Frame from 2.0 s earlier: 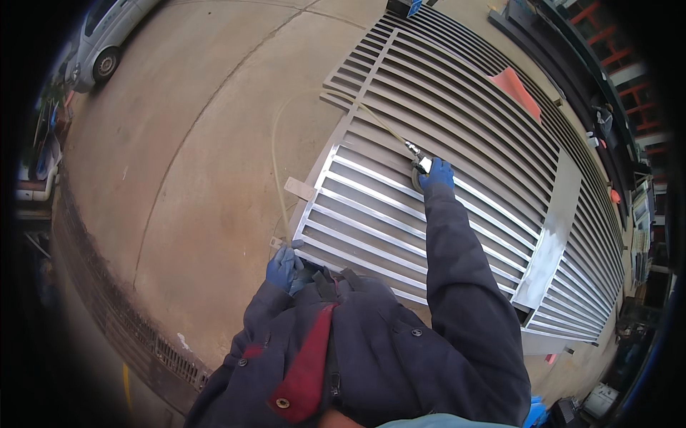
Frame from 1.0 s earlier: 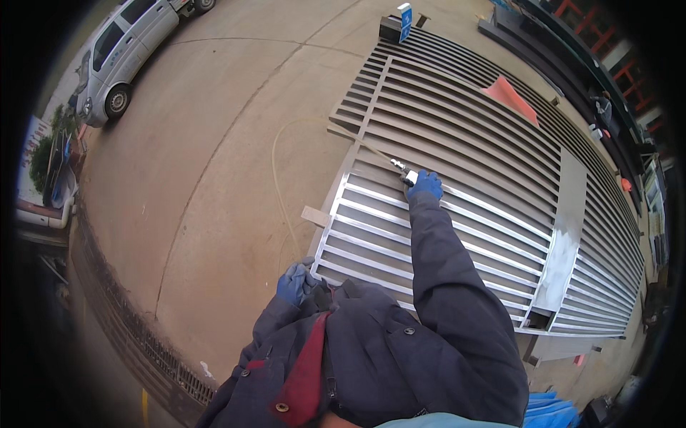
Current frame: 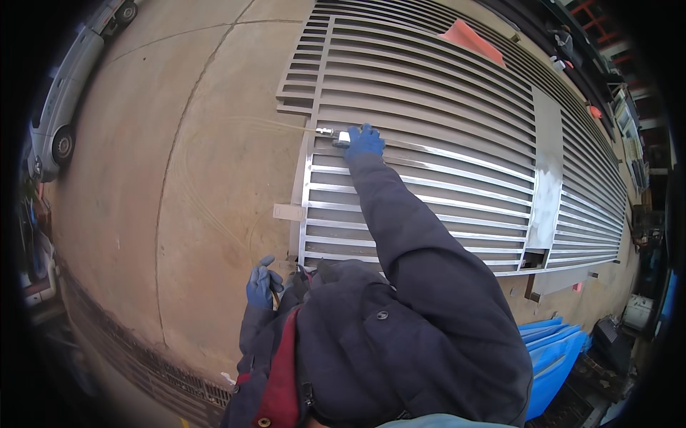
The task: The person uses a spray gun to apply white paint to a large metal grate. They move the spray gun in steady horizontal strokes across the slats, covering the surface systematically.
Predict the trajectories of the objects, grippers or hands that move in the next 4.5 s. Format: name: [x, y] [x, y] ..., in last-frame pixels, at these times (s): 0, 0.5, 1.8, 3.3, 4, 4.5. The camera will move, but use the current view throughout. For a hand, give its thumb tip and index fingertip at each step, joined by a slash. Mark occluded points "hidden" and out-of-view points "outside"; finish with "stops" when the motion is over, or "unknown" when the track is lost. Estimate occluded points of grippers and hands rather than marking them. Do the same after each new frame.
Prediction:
handheld pneumatic tool: [344, 139] [380, 138] [326, 135] [334, 124] [338, 135] [406, 143]
translucent yellowish air hose: [190, 141] [225, 123] [176, 155] [191, 144] [183, 140] [259, 111]
left hand: [262, 265]/[269, 258] [270, 265]/[276, 257] [264, 266]/[273, 259] [262, 273]/[270, 265] [263, 265]/[269, 256] [278, 260]/[286, 252]
right hand: [351, 148]/[351, 132] [379, 147]/[391, 133] [329, 144]/[332, 126] [335, 134]/[342, 119] [339, 142]/[346, 128] [402, 147]/[414, 139]

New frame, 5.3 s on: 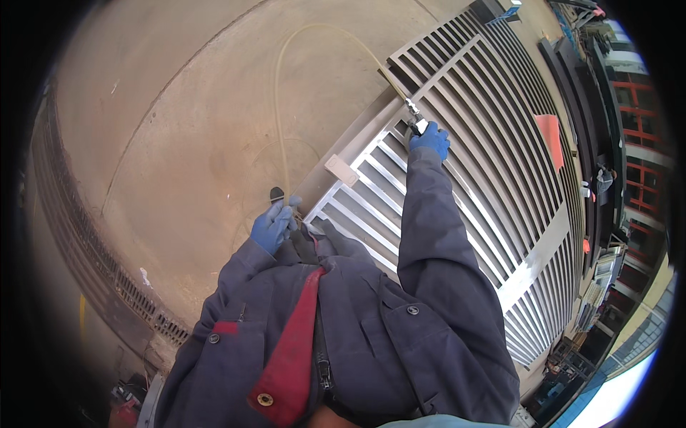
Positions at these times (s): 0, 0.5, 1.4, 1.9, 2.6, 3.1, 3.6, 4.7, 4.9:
handheld pneumatic tool: [419, 127] [422, 121] [417, 118] [438, 157] [398, 125] [462, 190] [437, 166] [453, 181] [429, 157]
translucent yellowish air hose: [289, 37] [278, 50] [277, 45] [337, 41] [285, 24] [409, 67] [346, 46] [360, 62] [299, 50]
left hand: [287, 208]/[297, 202] [283, 207]/[293, 200] [279, 207]/[290, 200] [293, 205]/[300, 198] [284, 200]/[292, 195] [314, 208]/[320, 203] [305, 209]/[312, 203] [301, 216]/[308, 208] [288, 213]/[295, 204]
right hand: [414, 133]/[427, 125] [416, 128]/[430, 121] [409, 124]/[423, 118] [432, 160]/[446, 158] [399, 137]/[409, 126] [458, 193]/[470, 191] [433, 172]/[448, 164] [448, 185]/[461, 179] [428, 166]/[441, 151]

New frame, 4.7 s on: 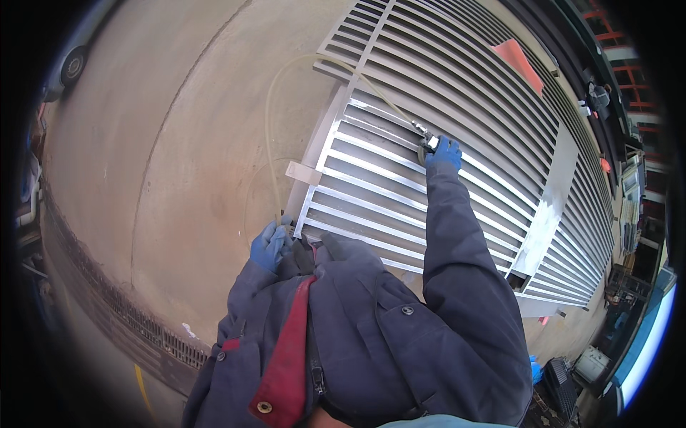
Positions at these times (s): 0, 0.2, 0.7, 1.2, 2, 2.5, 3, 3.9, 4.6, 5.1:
handheld pneumatic tool: [431, 143] [395, 129] [357, 115] [464, 160] [349, 111] [425, 136] [430, 143] [354, 80] [341, 105] [365, 97]
translucent yellowish air hose: [281, 71] [224, 86] [190, 98] [335, 81] [186, 94] [254, 59] [286, 66] [187, 95] [172, 121] [186, 126]
left hand: [282, 229]/[288, 219] [269, 230]/[275, 219] [264, 228]/[273, 220] [290, 229]/[296, 218] [262, 224]/[269, 216] [280, 222]/[286, 212] [282, 225]/[288, 215] [260, 228]/[266, 217] stops
right hand: [427, 150]/[439, 138] [397, 138]/[405, 118] [361, 128]/[367, 109] [457, 162]/[471, 157] [351, 124]/[357, 104] [420, 142]/[432, 131] [428, 149]/[439, 138] [353, 87]/[360, 72] [346, 113]/[345, 93] [371, 105]/[372, 88]

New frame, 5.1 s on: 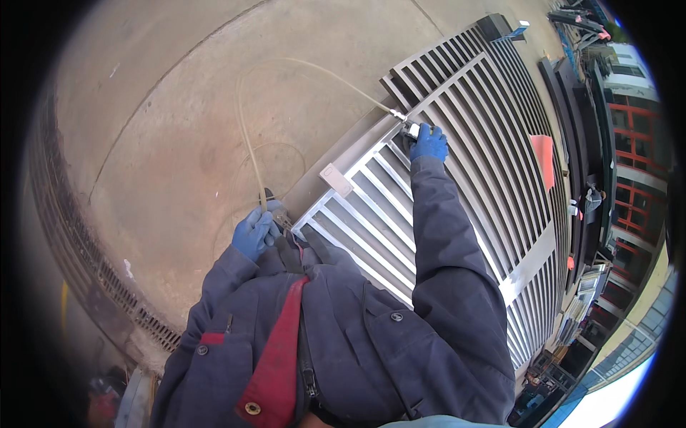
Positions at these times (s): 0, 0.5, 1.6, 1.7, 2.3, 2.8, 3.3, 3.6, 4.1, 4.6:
handheld pneumatic tool: [412, 131] [403, 136] [395, 123] [405, 124] [403, 114] [400, 113] [381, 128] [380, 129] [402, 117] [406, 127]
translucent yellowish air hose: [240, 71] [250, 53] [243, 47] [237, 59] [246, 42] [249, 45] [220, 61] [213, 69] [248, 47] [268, 40]
left hand: [269, 215]/[279, 206] [273, 213]/[281, 202] [274, 207]/[282, 200] [274, 207]/[282, 200] [276, 209]/[285, 202] [277, 208]/[286, 201] [280, 209]/[289, 201] [272, 208]/[281, 200] [281, 208]/[290, 201] [287, 208]/[296, 199]
right hand: [413, 140]/[422, 125] [400, 146]/[413, 131] [396, 133]/[407, 117] [403, 134]/[415, 119] [397, 125]/[411, 112] [393, 126]/[406, 111] [381, 138]/[391, 120] [384, 135]/[393, 118] [396, 128]/[409, 114] [400, 138]/[414, 126]

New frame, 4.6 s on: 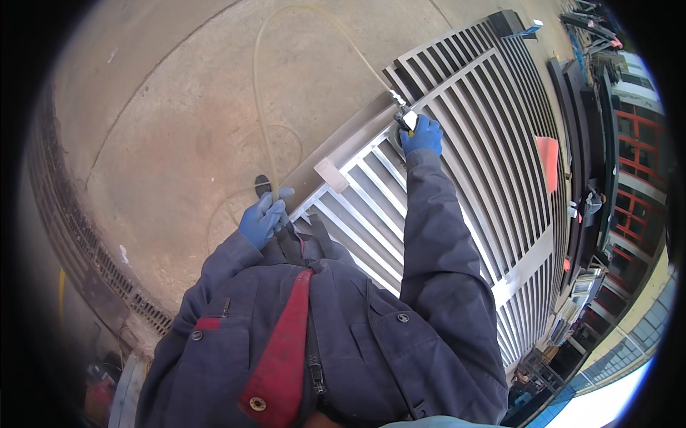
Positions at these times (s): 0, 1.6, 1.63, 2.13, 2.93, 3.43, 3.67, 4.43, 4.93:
handheld pneumatic tool: [408, 121] [401, 125] [398, 125] [406, 120] [411, 104] [438, 101] [416, 103] [424, 97] [426, 100]
translucent yellowish air hose: [264, 26] [255, 36] [251, 38] [259, 34] [249, 30] [296, 14] [259, 20] [279, 8] [280, 16]
left hand: [279, 203]/[289, 194] [277, 203]/[286, 194] [277, 203]/[286, 194] [274, 205]/[284, 196] [270, 199]/[278, 189] [264, 200]/[274, 191] [270, 198]/[278, 188] [273, 195]/[280, 187] [267, 198]/[276, 188]
right hand: [401, 132]/[416, 120] [393, 135]/[407, 121] [392, 135]/[406, 122] [398, 131]/[412, 120] [407, 117]/[419, 102] [429, 112]/[443, 101] [415, 114]/[427, 100] [420, 107]/[432, 95] [421, 110]/[435, 100]

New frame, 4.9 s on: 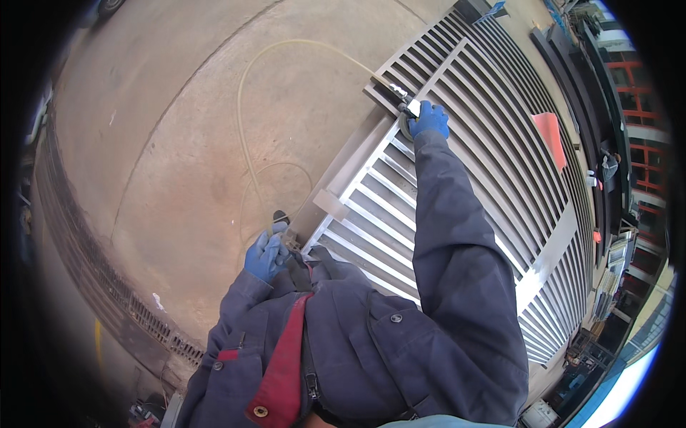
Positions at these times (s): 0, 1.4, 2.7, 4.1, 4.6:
handheld pneumatic tool: [412, 109] [415, 107] [416, 125] [412, 137] [409, 136]
translucent yellowish air hose: [248, 66] [259, 65] [257, 73] [246, 86] [245, 88]
right hand: [409, 120]/[420, 107] [409, 115]/[424, 106] [412, 133]/[426, 122] [407, 146]/[419, 135] [405, 146]/[417, 134]

